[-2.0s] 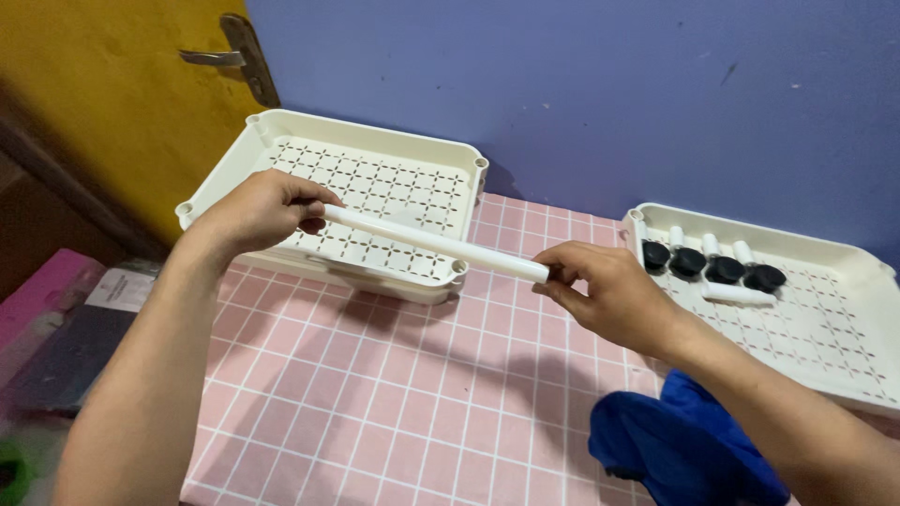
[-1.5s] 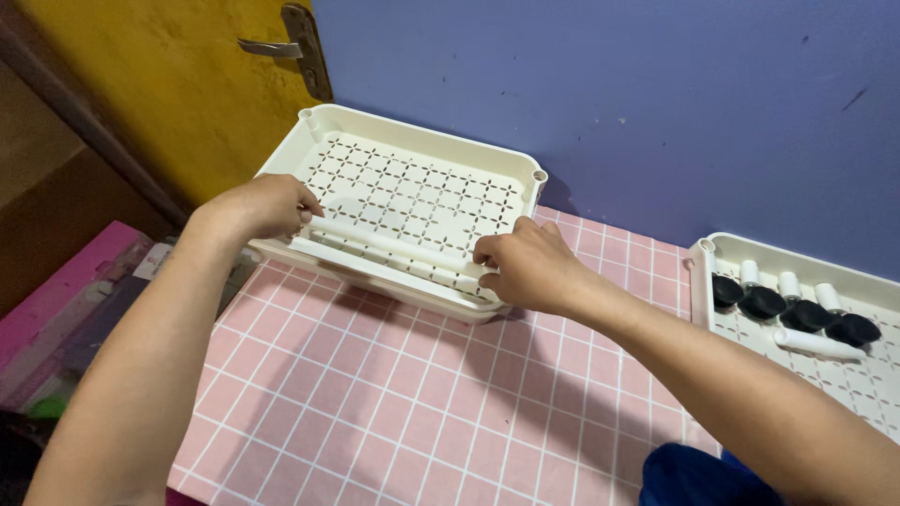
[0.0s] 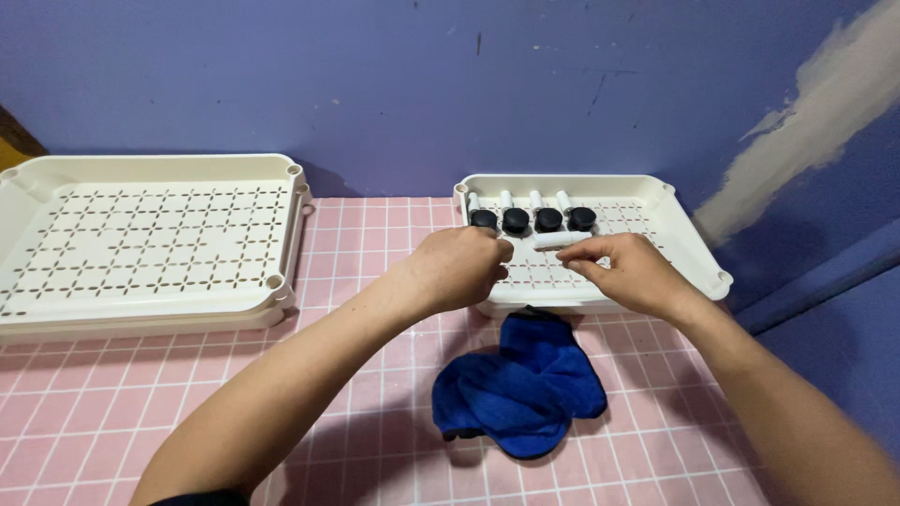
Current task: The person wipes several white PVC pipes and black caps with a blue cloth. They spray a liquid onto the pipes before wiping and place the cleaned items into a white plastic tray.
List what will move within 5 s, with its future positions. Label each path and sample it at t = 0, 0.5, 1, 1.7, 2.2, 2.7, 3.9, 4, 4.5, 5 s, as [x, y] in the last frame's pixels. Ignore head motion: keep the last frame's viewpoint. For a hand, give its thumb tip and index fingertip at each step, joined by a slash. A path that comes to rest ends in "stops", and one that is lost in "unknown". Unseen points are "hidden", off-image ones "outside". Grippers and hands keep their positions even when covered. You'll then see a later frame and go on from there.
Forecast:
white PVC pipe: hidden [574, 294] [545, 207] [418, 201] [415, 202] [432, 218] [459, 230] [461, 231] [468, 228] [476, 232]
blue cloth with black trim: [520, 389] [520, 389] [520, 389] [510, 391] [526, 325] [495, 295] [511, 258] [514, 257] [506, 269] [543, 259]
left hand: [502, 273]/[496, 268] [506, 297]/[506, 289] [498, 182]/[457, 119] [415, 195]/[431, 178] [407, 192]/[433, 182] [459, 248]/[463, 225] [452, 254]/[464, 216] [452, 256]/[463, 220] [458, 262]/[467, 218] [455, 270]/[466, 230]
right hand: [573, 266]/[560, 257] [597, 296]/[585, 284] [570, 244]/[567, 233] [448, 387]/[465, 357] [514, 286]/[488, 280] [534, 263]/[489, 240] [521, 210]/[499, 168] [511, 215]/[503, 169] [498, 214]/[496, 181] [551, 183]/[552, 147]

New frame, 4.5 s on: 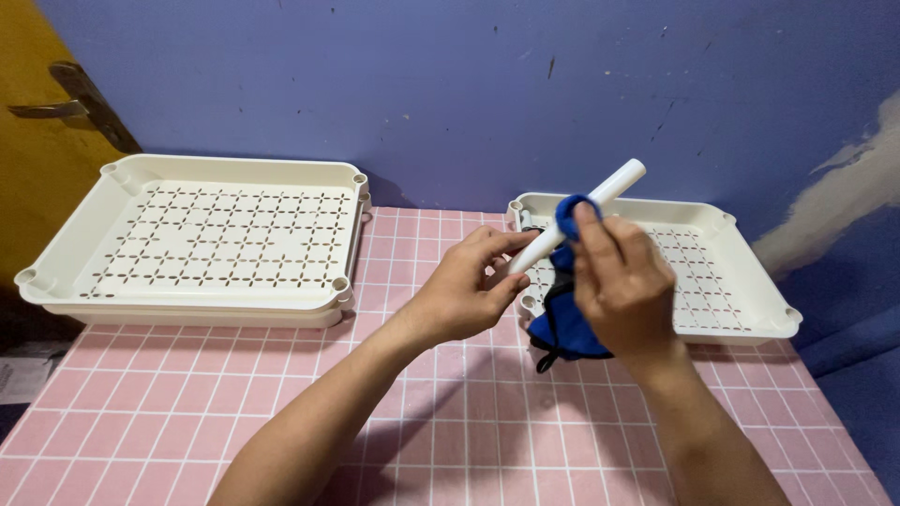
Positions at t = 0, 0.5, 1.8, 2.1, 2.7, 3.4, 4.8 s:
white PVC pipe: [539, 249] [546, 254] [627, 219] [616, 245] [518, 229] [478, 208] [538, 253]
blue cloth with black trim: [567, 292] [605, 285] [544, 311] [575, 304] [615, 317] [547, 357] [558, 303]
left hand: [526, 282]/[538, 239] [522, 290]/[536, 250] [516, 276]/[505, 253] [494, 270]/[489, 245] [400, 211]/[408, 192] [486, 218]/[486, 215] [519, 264]/[530, 246]
right hand: [573, 238]/[577, 205] [628, 211]/[636, 176] [531, 269]/[525, 241] [568, 244]/[570, 230] [589, 265]/[606, 233] [504, 304]/[533, 295] [583, 256]/[562, 219]

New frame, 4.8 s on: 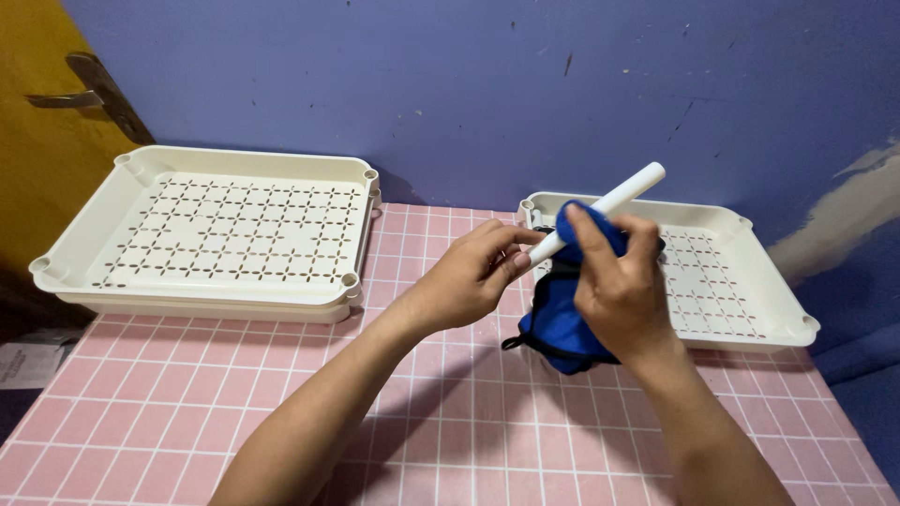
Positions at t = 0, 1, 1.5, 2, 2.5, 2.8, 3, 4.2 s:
white PVC pipe: [548, 247] [510, 198] [544, 216] [560, 254] [543, 220] [516, 191] [504, 189] [505, 196]
blue cloth with black trim: [567, 298] [507, 347] [542, 314] [614, 273] [550, 322] [525, 349] [520, 355] [546, 330]
left hand: [528, 257]/[540, 240] [489, 208]/[513, 201] [520, 224]/[543, 211] [543, 267]/[562, 252] [514, 236]/[540, 228] [491, 213]/[516, 208] [485, 208]/[508, 194] [485, 211]/[506, 189]
right hand: [593, 251]/[573, 213] [482, 324]/[463, 313] [547, 265]/[531, 245] [664, 199]/[680, 175] [540, 276]/[531, 245] [502, 327]/[478, 315] [493, 330]/[469, 324] [540, 285]/[527, 260]

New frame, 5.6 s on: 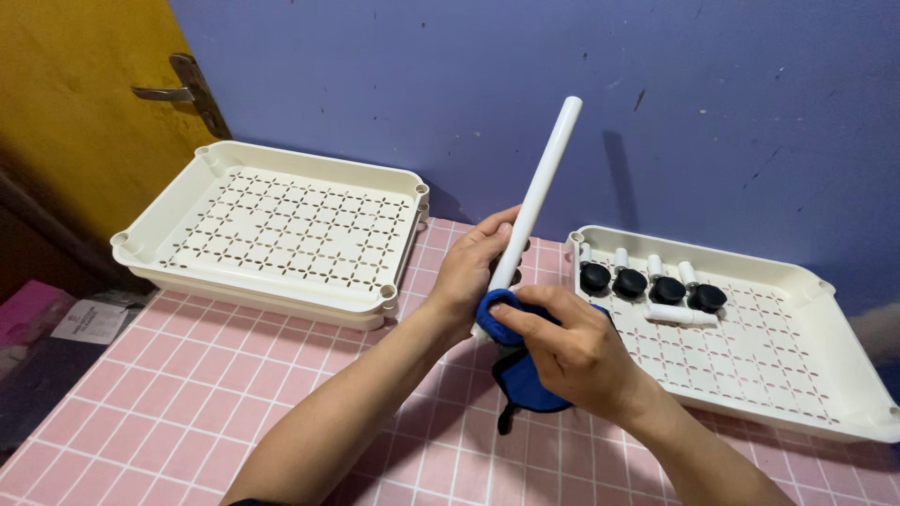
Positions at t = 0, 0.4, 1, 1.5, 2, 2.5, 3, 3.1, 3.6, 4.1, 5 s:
white PVC pipe: [526, 218] [531, 221] [593, 267] [578, 272] [550, 233] [554, 235] [590, 273] [589, 274] [594, 274] [581, 265] [583, 270]
blue cloth with black trim: [529, 361] [526, 367] [650, 287] [656, 286] [546, 352] [551, 349] [666, 272] [665, 265] [674, 285] [580, 338] [619, 312]
left hand: [508, 229]/[529, 210] [514, 229]/[534, 210] [569, 283]/[590, 272] [553, 272]/[578, 264] [527, 236]/[553, 231] [534, 235]/[560, 217] [586, 289]/[600, 255] [583, 286]/[600, 258] [578, 282]/[601, 261] [566, 261]/[591, 253] [583, 293]/[587, 254]
right hand: [526, 316]/[501, 303] [525, 328]/[505, 316] [708, 218]/[715, 196] [706, 217]/[725, 184] [539, 318]/[521, 302] [551, 306]/[536, 287] [711, 211]/[721, 182] [708, 214]/[717, 184] [715, 221]/[716, 189] [552, 357]/[538, 335] [625, 276]/[616, 249]

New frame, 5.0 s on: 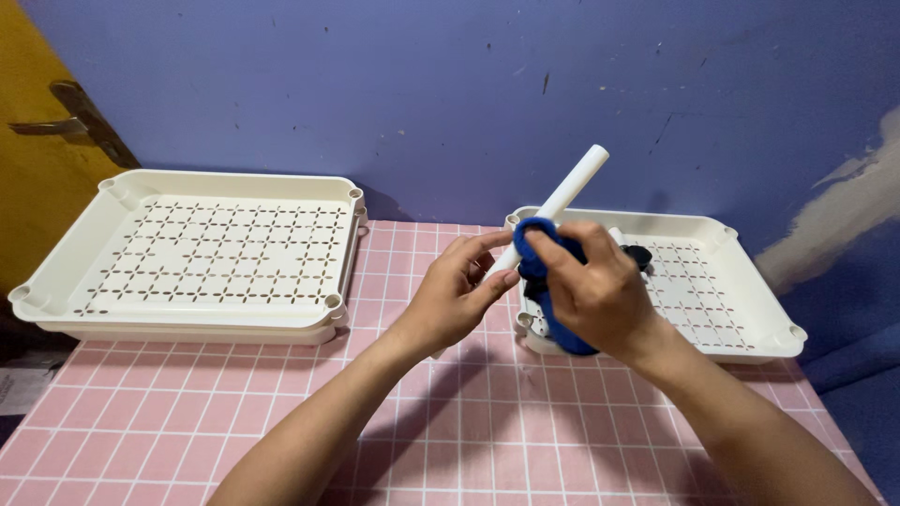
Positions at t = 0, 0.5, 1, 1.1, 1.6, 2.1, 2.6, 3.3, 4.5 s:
white PVC pipe: [512, 254] [512, 255] [507, 256] [509, 257] [518, 240] [564, 228] [581, 225] [546, 253] [464, 247]
blue cloth with black trim: [548, 288] [592, 268] [582, 282] [599, 281] [626, 286] [530, 324] [524, 326] [570, 316] [662, 388]
left hand: [515, 275]/[514, 238] [509, 281]/[504, 248] [496, 278]/[502, 247] [493, 279]/[500, 249] [442, 266]/[455, 239] [473, 267]/[469, 240] [463, 260]/[473, 249] [426, 253]/[442, 249] [340, 207]/[354, 206]
right hand: [549, 254]/[536, 230] [594, 219]/[582, 179] [589, 232]/[587, 192] [600, 234]/[602, 195] [618, 227]/[639, 198] [491, 260]/[492, 234] [488, 255]/[485, 237] [550, 261]/[561, 236] [645, 432]/[636, 403]

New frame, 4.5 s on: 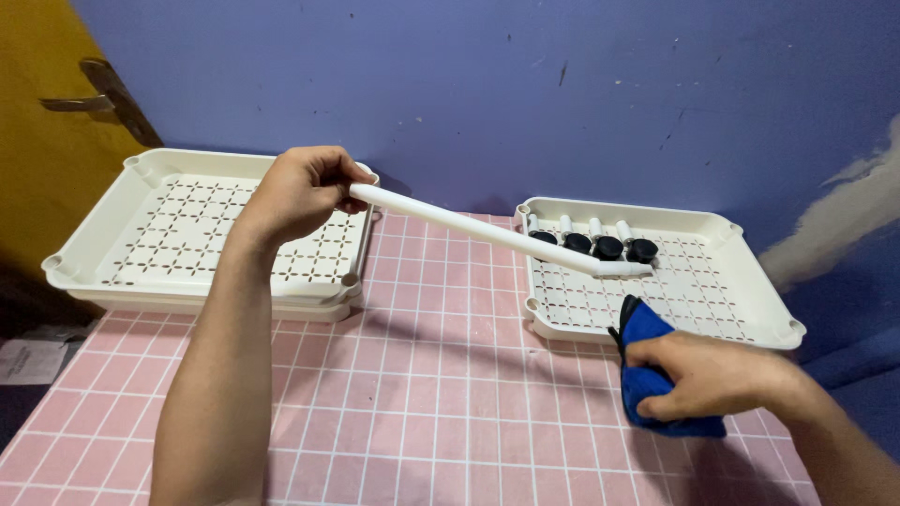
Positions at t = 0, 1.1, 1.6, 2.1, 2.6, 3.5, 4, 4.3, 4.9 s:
white PVC pipe: [475, 228] [234, 240] [232, 263] [236, 277] [241, 283] stops
white PVC pipe: hidden hidden hidden hidden hidden [624, 318] [628, 316] [603, 251] [499, 222]
blue cloth with black trim: [661, 374] [625, 417] stops
left hand: [354, 185]/[368, 184] [135, 244]/[160, 234] [140, 259]/[148, 257] [151, 270]/[161, 265] [276, 234]/[271, 213] [576, 303]/[576, 292] [587, 294]/[580, 259] [565, 216]/[552, 206] [495, 217]/[504, 203]
right hand: [645, 411]/[636, 385] [343, 244]/[342, 231] [331, 268]/[334, 258] [335, 278]/[338, 271] [378, 223]/[376, 224] [635, 319]/[627, 310] [630, 318]/[627, 310] [597, 240]/[601, 232] [604, 250]/[620, 257]

